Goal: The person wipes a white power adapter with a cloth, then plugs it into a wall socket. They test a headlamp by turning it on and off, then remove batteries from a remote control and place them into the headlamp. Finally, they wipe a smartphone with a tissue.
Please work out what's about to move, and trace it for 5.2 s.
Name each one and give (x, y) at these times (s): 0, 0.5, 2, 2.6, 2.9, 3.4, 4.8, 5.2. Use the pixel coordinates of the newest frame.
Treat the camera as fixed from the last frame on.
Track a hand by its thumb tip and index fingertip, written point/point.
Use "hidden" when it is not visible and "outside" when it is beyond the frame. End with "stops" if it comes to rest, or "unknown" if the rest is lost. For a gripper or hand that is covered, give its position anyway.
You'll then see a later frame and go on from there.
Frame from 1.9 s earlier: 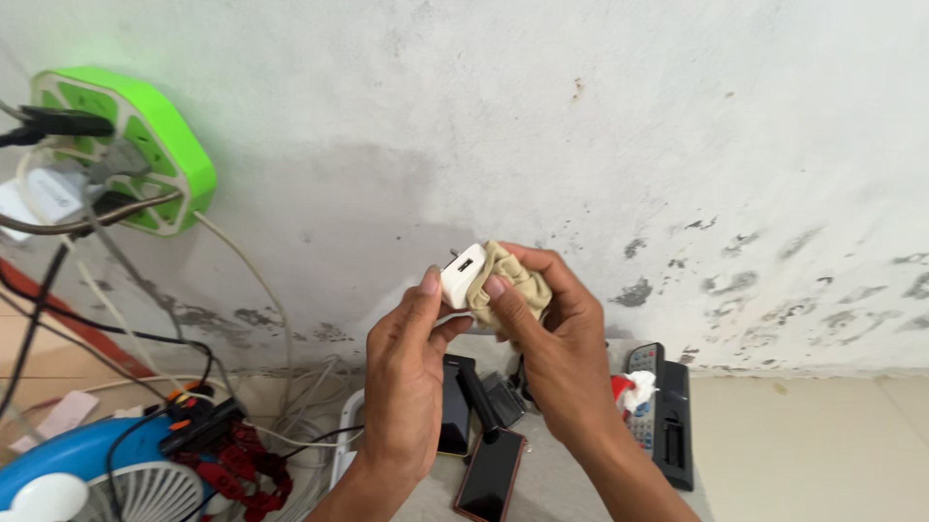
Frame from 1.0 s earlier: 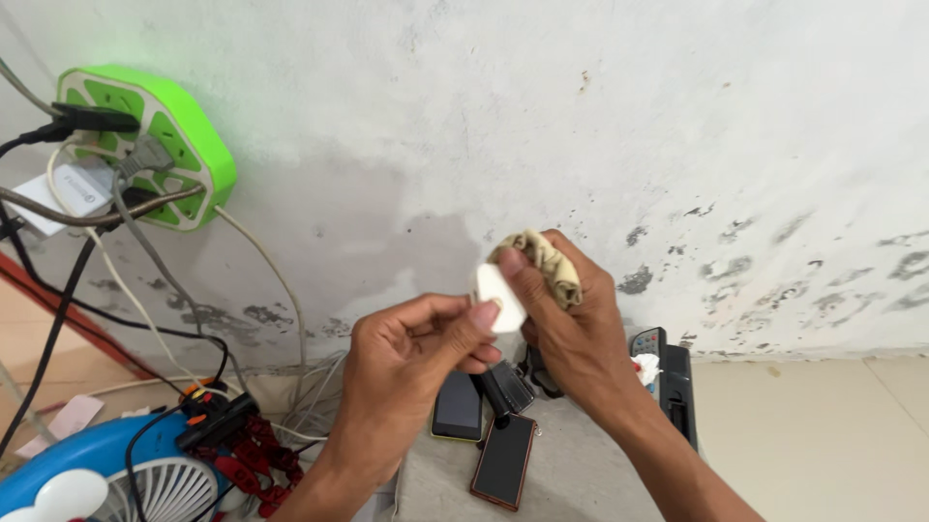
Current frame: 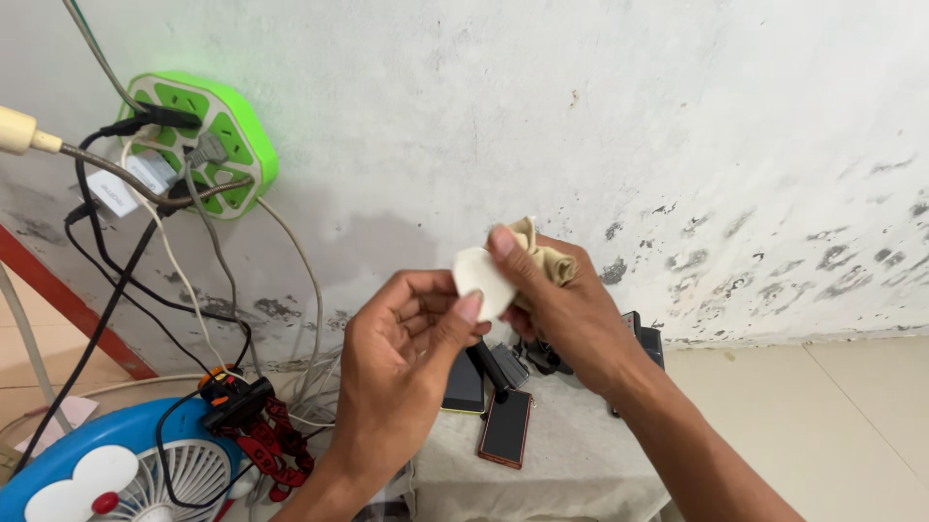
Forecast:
white power adapter: (482, 281) (512, 259) (488, 270) (341, 191) (304, 160) (300, 139) (234, 133) (230, 130)
beige cloth: (537, 258) (560, 269) (526, 299) (383, 216) (340, 178) (337, 155) (302, 136) (298, 135)
green and white power strip: (199, 144) (199, 144) (199, 144) (199, 144) (199, 144) (199, 144) (165, 158) (165, 159)
left hand: (475, 304)/(475, 292) (499, 295)/(491, 264) (490, 289)/(475, 263) (351, 248)/(302, 224) (272, 237)/(280, 230) (212, 197)/(232, 200) (246, 207)/(241, 212) (245, 210)/(233, 220)
right hand: (500, 236)/(493, 298) (551, 218)/(516, 252) (528, 244)/(480, 250) (352, 177)/(327, 168) (304, 146)/(288, 143) (300, 129)/(293, 121) (235, 147)/(246, 131) (224, 152)/(245, 135)

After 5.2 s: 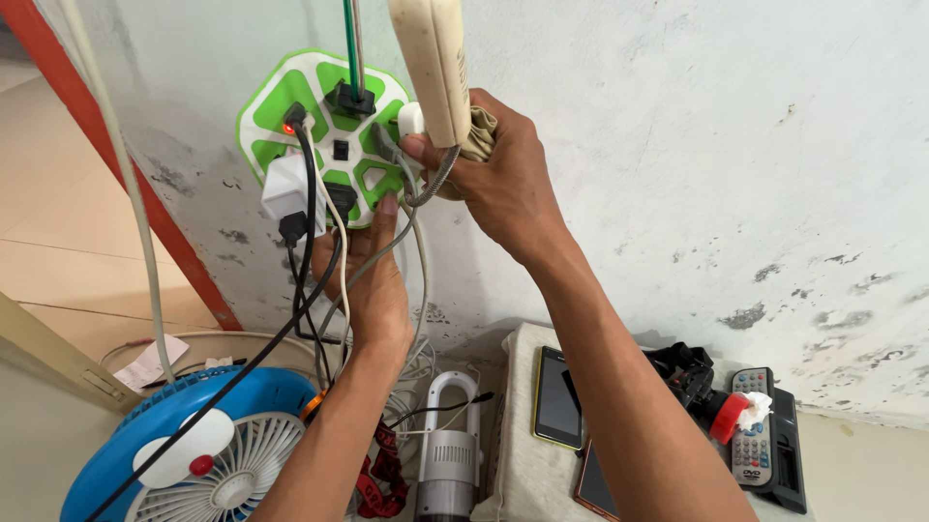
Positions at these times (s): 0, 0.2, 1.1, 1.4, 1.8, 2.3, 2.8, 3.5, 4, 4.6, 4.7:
white power adapter: (411, 120) (410, 120) (582, 234) (616, 277) (643, 333) (653, 348) (718, 351) (702, 325) (680, 374) (670, 363) (692, 388)
beige cloth: (479, 136) (478, 132) (623, 244) (657, 287) (682, 338) (688, 358) (732, 348) (814, 331) (710, 364) (715, 381) (732, 368)
green and white power strip: (331, 139) (332, 139) (341, 138) (351, 138) (348, 129) stops
left hand: (391, 203)/(372, 210) (391, 205)/(369, 208) (386, 204)/(379, 187) (383, 205)/(386, 192) (383, 211)/(403, 202) (509, 292)/(499, 282) (744, 379)/(717, 333) (719, 352)/(681, 295) (704, 406)/(680, 336) (685, 398)/(665, 326) (702, 414)/(686, 341)
right hand: (404, 144)/(419, 127) (405, 147)/(421, 132) (591, 231)/(579, 223) (624, 279)/(614, 269) (646, 335)/(639, 333) (659, 343)/(646, 344) (751, 315)/(690, 352) (875, 300)/(779, 316) (694, 362)/(664, 350) (692, 359)/(676, 344) (704, 351)/(696, 343)

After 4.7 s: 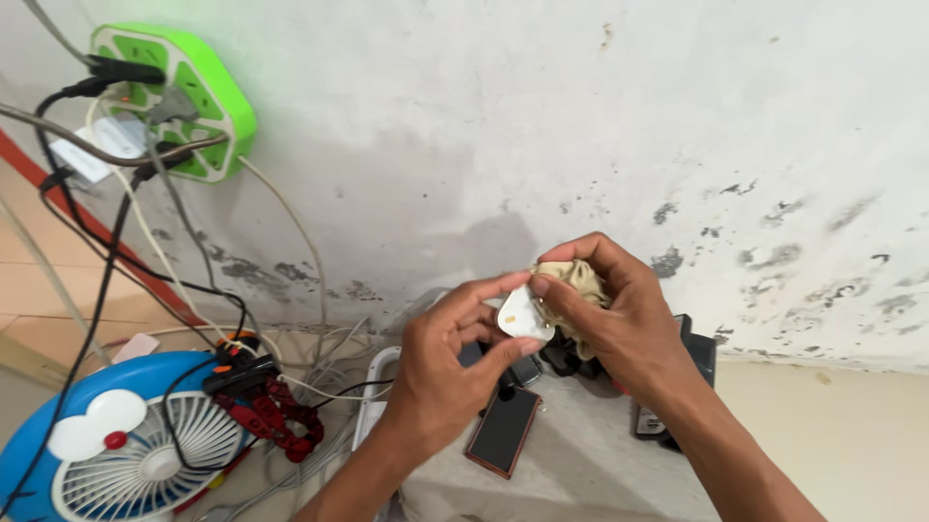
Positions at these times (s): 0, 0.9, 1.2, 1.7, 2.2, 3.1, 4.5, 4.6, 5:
white power adapter: (524, 315) (553, 284) (584, 288) (565, 288) (547, 281) (538, 272) (541, 280) (543, 285) (554, 293)
beige cloth: (572, 294) (640, 326) (660, 272) (601, 298) (604, 282) (580, 289) (602, 312) (601, 312) (608, 318)
left hand: (531, 338)/(520, 270) (560, 312)/(549, 253) (567, 295)/(569, 251) (541, 280)/(576, 274) (520, 268)/(559, 273) (518, 272)/(548, 258) (515, 262)/(523, 281) (519, 263)/(523, 289) (527, 272)/(538, 287)
right hand: (539, 278)/(543, 273) (607, 307)/(608, 312) (638, 288)/(651, 235) (614, 323)/(592, 278) (593, 304)/(591, 268) (568, 294)/(558, 267) (564, 287)/(560, 287) (565, 286)/(554, 295) (580, 285)/(567, 301)

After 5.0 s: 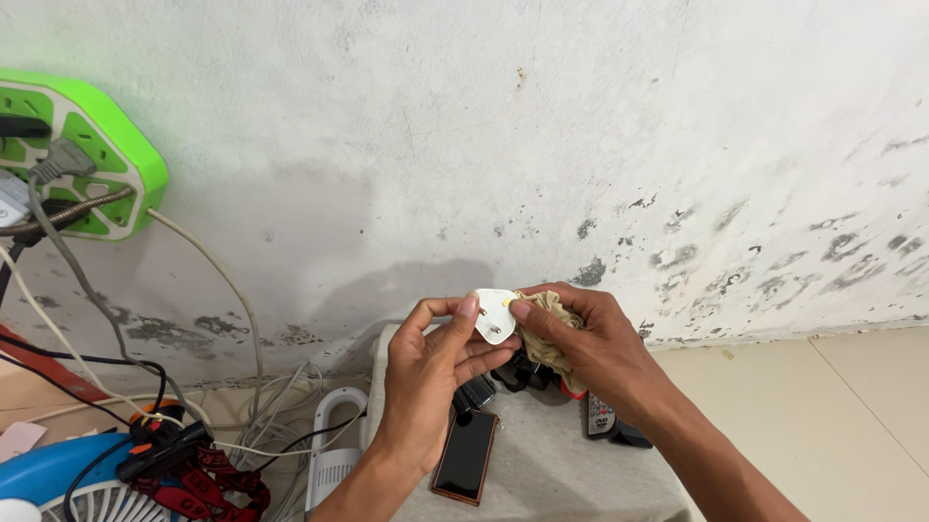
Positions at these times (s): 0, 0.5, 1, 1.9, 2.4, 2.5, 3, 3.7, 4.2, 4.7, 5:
white power adapter: (495, 315) (498, 311) (497, 310) (486, 306) (498, 319) (498, 319) (499, 328) (496, 341) (495, 333) (486, 332) (472, 337)
beige cloth: (549, 331) (553, 333) (559, 281) (552, 299) (549, 304) (551, 301) (548, 309) (529, 307) (538, 314) (542, 312) (491, 335)
left hand: (467, 300)/(479, 311) (487, 324)/(487, 302) (488, 327)/(483, 300) (471, 319)/(473, 285) (481, 323)/(488, 290) (484, 324)/(491, 290) (508, 350)/(493, 290) (508, 354)/(493, 306) (507, 352)/(498, 334) (489, 357)/(485, 325) (487, 357)/(479, 342)
right hand: (518, 304)/(508, 320) (518, 300)/(515, 311) (558, 273)/(553, 254) (544, 299)/(545, 280) (536, 300)/(531, 286) (539, 300)/(533, 286) (535, 310)/(520, 297) (545, 324)/(517, 313) (545, 322)/(536, 308) (551, 319)/(538, 308) (495, 350)/(483, 332)

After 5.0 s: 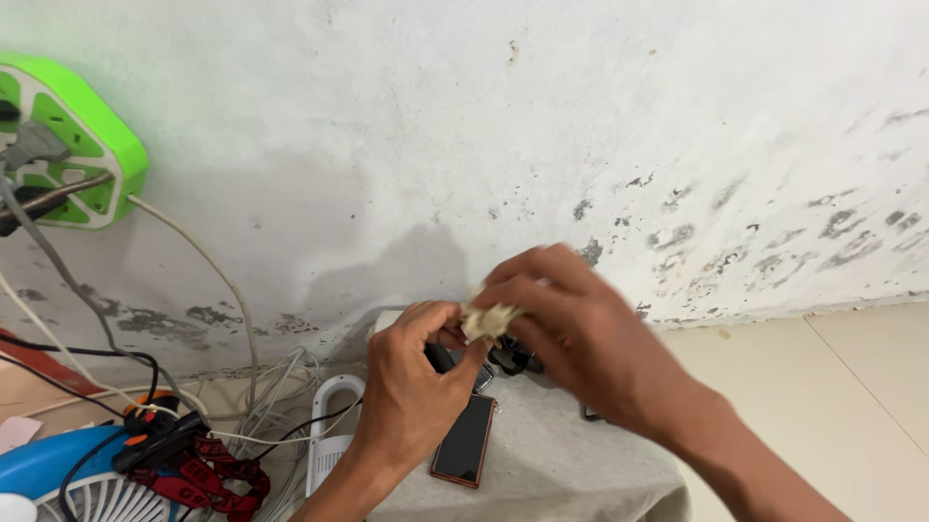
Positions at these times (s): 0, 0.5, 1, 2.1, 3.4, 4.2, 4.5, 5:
white power adapter: (472, 322) (468, 297) (447, 304) (480, 320) hidden (466, 321) hidden hidden
beige cloth: (491, 319) (531, 286) (511, 395) (542, 423) stops
black and red headlamp: (518, 355) (518, 355) (518, 355) (563, 314) (573, 285) (549, 279) (540, 278) (514, 296)
crumpled white tissue: (594, 345) (594, 345) (594, 345) hidden (640, 293) (621, 293) (616, 293) (586, 313)
left hand: (487, 342)/(479, 327) (474, 318)/(462, 293) (448, 315)/(447, 296) (469, 327)/(471, 313) (505, 334)/(501, 324) (504, 379)/(514, 349) (443, 336)/(500, 324) (468, 323)/(482, 333)
right hand: (495, 334)/(482, 316) (541, 282)/(514, 257) (526, 396)/(513, 383) (561, 391)/(571, 315) (584, 325)/(600, 256) (566, 320)/(581, 253) (558, 317)/(578, 255) (536, 343)/(551, 274)

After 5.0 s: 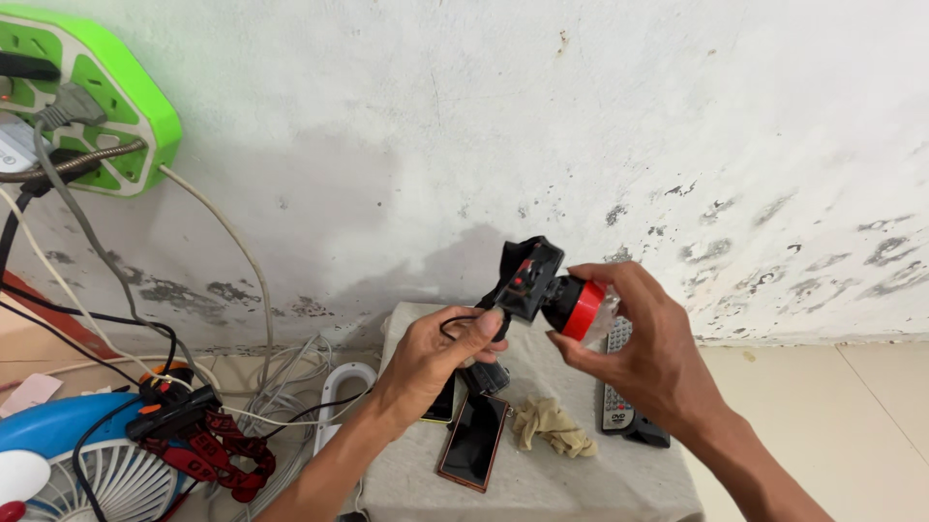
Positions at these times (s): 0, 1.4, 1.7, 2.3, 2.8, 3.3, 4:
black and red headlamp: (549, 291) (525, 296) (539, 284) (520, 282) (515, 282) (518, 282) (521, 306)
crumpled white tissue: (610, 316) (573, 367) stops
left hand: (485, 317)/(496, 328) (529, 340)/(498, 302) (521, 333)/(513, 304) (469, 300)/(513, 308) (465, 298)/(509, 305) (460, 293)/(491, 323) (503, 286)/(527, 315)
right hand: (553, 343)/(573, 274) (542, 323)/(548, 266) (564, 309)/(567, 257) (525, 311)/(557, 258) (513, 312)/(550, 258) (543, 295)/(560, 271) (533, 278)/(513, 268)

